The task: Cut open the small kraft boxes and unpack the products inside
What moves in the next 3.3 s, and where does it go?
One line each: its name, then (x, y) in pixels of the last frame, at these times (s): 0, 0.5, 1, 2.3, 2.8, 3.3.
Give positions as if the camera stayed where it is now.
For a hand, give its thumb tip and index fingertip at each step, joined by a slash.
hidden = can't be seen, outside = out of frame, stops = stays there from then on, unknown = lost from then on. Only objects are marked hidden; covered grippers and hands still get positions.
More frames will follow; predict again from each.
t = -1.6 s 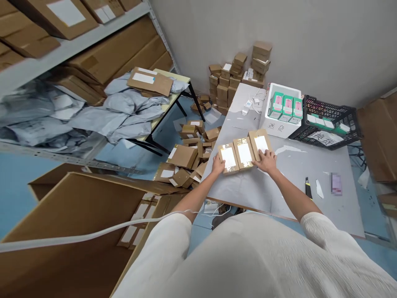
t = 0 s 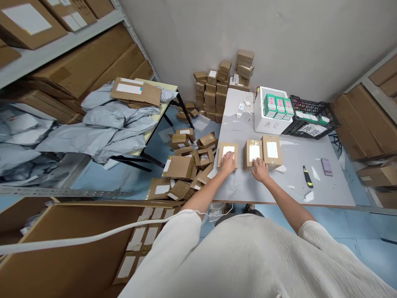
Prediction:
small kraft box with white label: (254, 153) (258, 152) (255, 151) (244, 152) stops
small taped kraft box with white label: (272, 151) (272, 151) (272, 151) (269, 148) (258, 149) (263, 152)
left hand: (235, 162)/(233, 151) (255, 166)/(257, 161) (249, 165)/(253, 154) (276, 163)/(281, 157) (273, 158)/(263, 150) (269, 162)/(264, 153)
right hand: (252, 169)/(253, 161) (262, 167)/(261, 160) (261, 167)/(261, 157) (282, 163)/(283, 155) (281, 156)/(279, 154) (280, 160)/(281, 155)

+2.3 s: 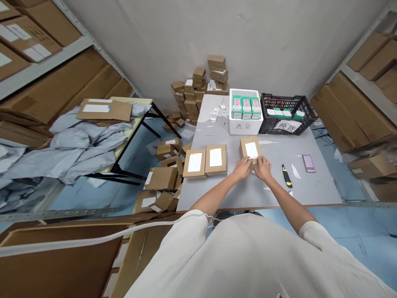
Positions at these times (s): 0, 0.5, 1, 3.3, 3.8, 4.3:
small taped kraft box with white label: (251, 151) (239, 153) (246, 155) (258, 168) (259, 166) (257, 170)
left hand: (247, 168)/(253, 160) (244, 162)/(235, 154) (241, 167)/(238, 158) (250, 171)/(245, 162) (253, 163)/(245, 156) (250, 167)/(247, 165)

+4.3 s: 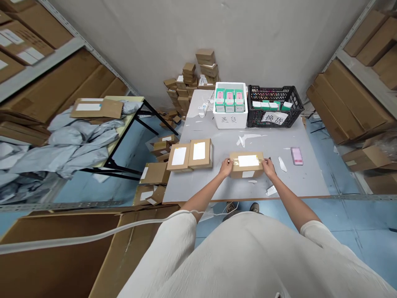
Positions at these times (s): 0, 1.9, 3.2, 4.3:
small taped kraft box with white label: (247, 164) (245, 167) (246, 161) (248, 155)
left hand: (233, 160)/(231, 159) (235, 160)/(228, 152) (255, 169)/(257, 162) (239, 157)/(238, 148)
right hand: (263, 160)/(263, 159) (257, 162)/(261, 155) (265, 160)/(261, 161) (251, 159)/(260, 151)

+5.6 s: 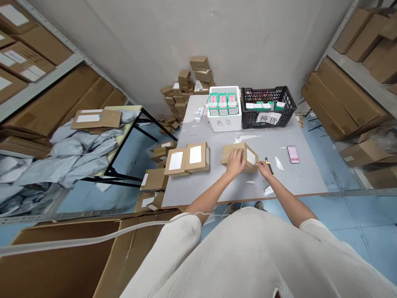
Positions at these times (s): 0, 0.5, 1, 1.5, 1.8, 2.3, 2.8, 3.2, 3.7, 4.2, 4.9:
small taped kraft box with white label: (241, 156) (236, 161) (246, 165) stops
black and yellow utility knife: (269, 166) (269, 166) (269, 166) (269, 168) (269, 166) (269, 167) (268, 153) (246, 161) (241, 161) (241, 161) (253, 161)
left hand: (244, 158)/(244, 149) (224, 161)/(221, 152) (234, 171)/(233, 163) (242, 173)/(244, 169) (242, 173)/(242, 169) (242, 172)/(241, 169) (241, 173)/(244, 169) (236, 176)/(242, 169) (236, 177)/(242, 170) (236, 177)/(242, 170) (240, 174)/(242, 168)
right hand: (257, 164)/(257, 163) (246, 165)/(250, 165) (261, 168)/(264, 168) (271, 171)/(272, 170) (267, 171)/(271, 169) (268, 171)/(270, 167) (268, 154)/(267, 154) (247, 163)/(245, 162) (244, 163)/(243, 163) (244, 163)/(244, 163) (256, 162)/(255, 164)

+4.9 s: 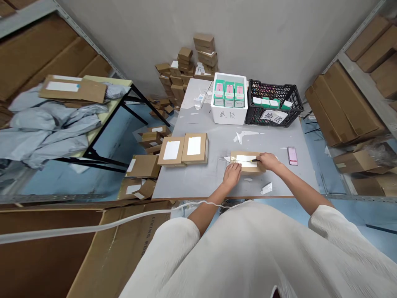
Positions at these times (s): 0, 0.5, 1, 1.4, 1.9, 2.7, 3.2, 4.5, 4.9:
black and yellow utility knife: (256, 160) (278, 161) (277, 163) (274, 163) (270, 163) (276, 170) (273, 170) (270, 167) (280, 159)
left hand: (240, 171)/(243, 165) (239, 171)/(242, 166) (253, 170)/(256, 163) (251, 172)/(255, 164) (251, 173)/(255, 164) (252, 173)/(255, 164) (252, 173)/(256, 164) (251, 163)/(256, 153) (250, 164)/(256, 154)
right hand: (259, 161)/(257, 163) (279, 163)/(278, 164) (281, 166)/(278, 165) (277, 166)/(274, 166) (272, 164)/(271, 166) (274, 171)/(274, 174) (272, 171)/(272, 173) (272, 170)/(269, 164) (280, 165)/(278, 158)

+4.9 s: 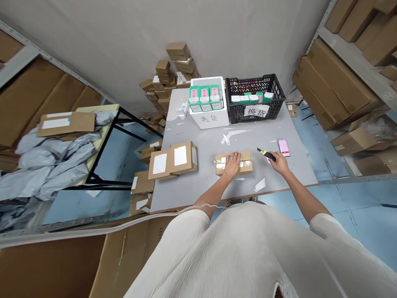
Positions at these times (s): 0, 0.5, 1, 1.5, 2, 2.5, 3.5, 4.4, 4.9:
black and yellow utility knife: (267, 154) (245, 152) (246, 156) (249, 153) (252, 157) (257, 159) (252, 155) (262, 161) (256, 162)
left hand: (237, 164)/(242, 153) (238, 171)/(237, 161) (228, 165)/(228, 157) (243, 165)/(237, 153) (228, 172)/(238, 157) (237, 170)/(240, 159) (236, 171)/(240, 160) (237, 162)/(239, 152) (235, 159)/(239, 149)
right hand: (268, 160)/(267, 153) (247, 157)/(245, 152) (247, 160)/(247, 156) (248, 158)/(250, 156) (248, 155)/(250, 156) (254, 157)/(256, 160) (257, 154)/(253, 155) (260, 160)/(260, 159) (257, 165)/(253, 161)

